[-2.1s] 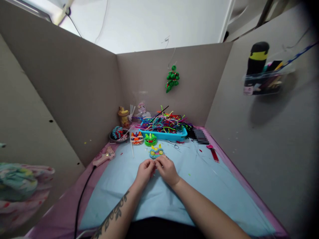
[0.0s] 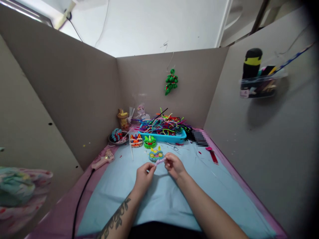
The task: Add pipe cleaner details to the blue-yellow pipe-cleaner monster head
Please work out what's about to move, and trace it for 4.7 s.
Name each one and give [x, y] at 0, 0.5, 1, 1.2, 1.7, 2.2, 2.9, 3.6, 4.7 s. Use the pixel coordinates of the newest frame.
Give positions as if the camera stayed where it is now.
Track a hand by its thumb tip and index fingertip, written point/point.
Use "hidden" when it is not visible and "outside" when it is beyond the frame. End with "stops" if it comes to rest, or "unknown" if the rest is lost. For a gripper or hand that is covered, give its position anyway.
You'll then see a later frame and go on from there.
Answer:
left hand: [156, 167]/[156, 169] [157, 166]/[159, 167] [154, 165]/[155, 170] [153, 165]/[155, 168] [153, 164]/[156, 165] [155, 164]/[157, 165] [153, 163]/[154, 163] [154, 162]/[154, 158] [146, 155]/[146, 154]
right hand: [166, 157]/[168, 159] [159, 162]/[161, 166] [157, 161]/[156, 163] [155, 163]/[155, 163] [157, 160]/[159, 162] [158, 161]/[157, 158] [163, 158]/[162, 161] [160, 161]/[157, 162] [160, 160]/[159, 162]

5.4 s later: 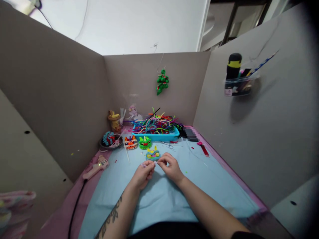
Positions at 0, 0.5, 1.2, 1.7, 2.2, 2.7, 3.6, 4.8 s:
left hand: [155, 163]/[153, 168] [155, 167]/[157, 169] [153, 164]/[153, 169] [154, 165]/[153, 168] [154, 163]/[154, 166] [146, 158]/[145, 161] [148, 158]/[148, 161] [136, 159]/[124, 152]
right hand: [159, 162]/[159, 164] [157, 161]/[158, 164] [160, 158]/[161, 160] [163, 159]/[161, 160] [162, 155]/[162, 159] [164, 156]/[163, 159] [154, 165]/[153, 165] [167, 150]/[169, 151]

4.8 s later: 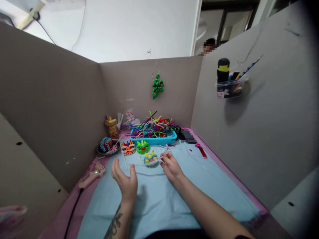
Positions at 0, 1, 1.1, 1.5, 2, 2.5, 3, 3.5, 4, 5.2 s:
light pink pipe cleaner: [152, 165] [140, 162] [141, 161] [141, 162] [142, 163] [143, 163] [150, 168] [151, 169] [149, 172] [141, 173]
small silver scissors: [166, 149] [166, 149] [165, 148] [165, 147] [178, 151] [182, 156] [160, 180] [160, 179] [161, 181] [184, 152]
left hand: [133, 165]/[120, 158] [139, 167]/[140, 166] [140, 167]/[140, 166] [140, 168]/[141, 167] [141, 167]/[141, 167] [143, 168]/[143, 166] [148, 173]/[150, 171] [150, 174]/[152, 173] [150, 173]/[152, 175] [148, 171]/[149, 171]
right hand: [164, 154]/[166, 155] [170, 150]/[169, 149] [170, 151]/[170, 149] [172, 150]/[171, 148] [178, 157]/[180, 155] [178, 163]/[179, 161] [164, 191]/[167, 186] [163, 190]/[168, 186] [165, 192]/[170, 186] [180, 156]/[182, 159]

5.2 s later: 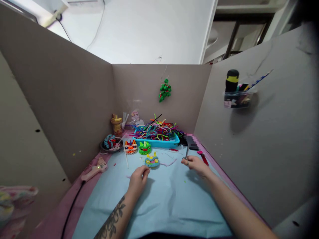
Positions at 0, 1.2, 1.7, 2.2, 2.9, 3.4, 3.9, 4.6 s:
light pink pipe cleaner: [142, 173] [143, 164] [146, 164] [153, 165] stops
small silver scissors: [186, 156] [177, 155] stops
left hand: [149, 171]/[150, 172] [135, 158]/[133, 159] [135, 158]/[132, 159] [150, 167]/[153, 163] [151, 167]/[153, 168] stops
right hand: [181, 161]/[183, 163] [154, 168]/[152, 165] [157, 166]/[155, 165] [158, 165]/[156, 167] [158, 166]/[155, 167] [156, 164]/[155, 164] [158, 163]/[158, 166] [157, 165]/[156, 165]

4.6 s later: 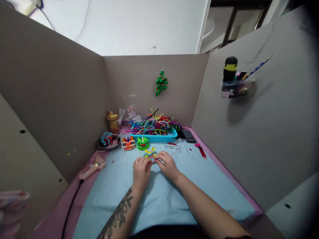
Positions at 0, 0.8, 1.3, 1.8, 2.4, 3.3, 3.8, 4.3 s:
right hand: [156, 160]/[154, 160] [154, 159]/[155, 161] [153, 164]/[156, 166] [157, 161]/[154, 161] [157, 158]/[157, 161] [157, 161]/[155, 161] [156, 161]/[155, 163] [156, 161]/[157, 165]

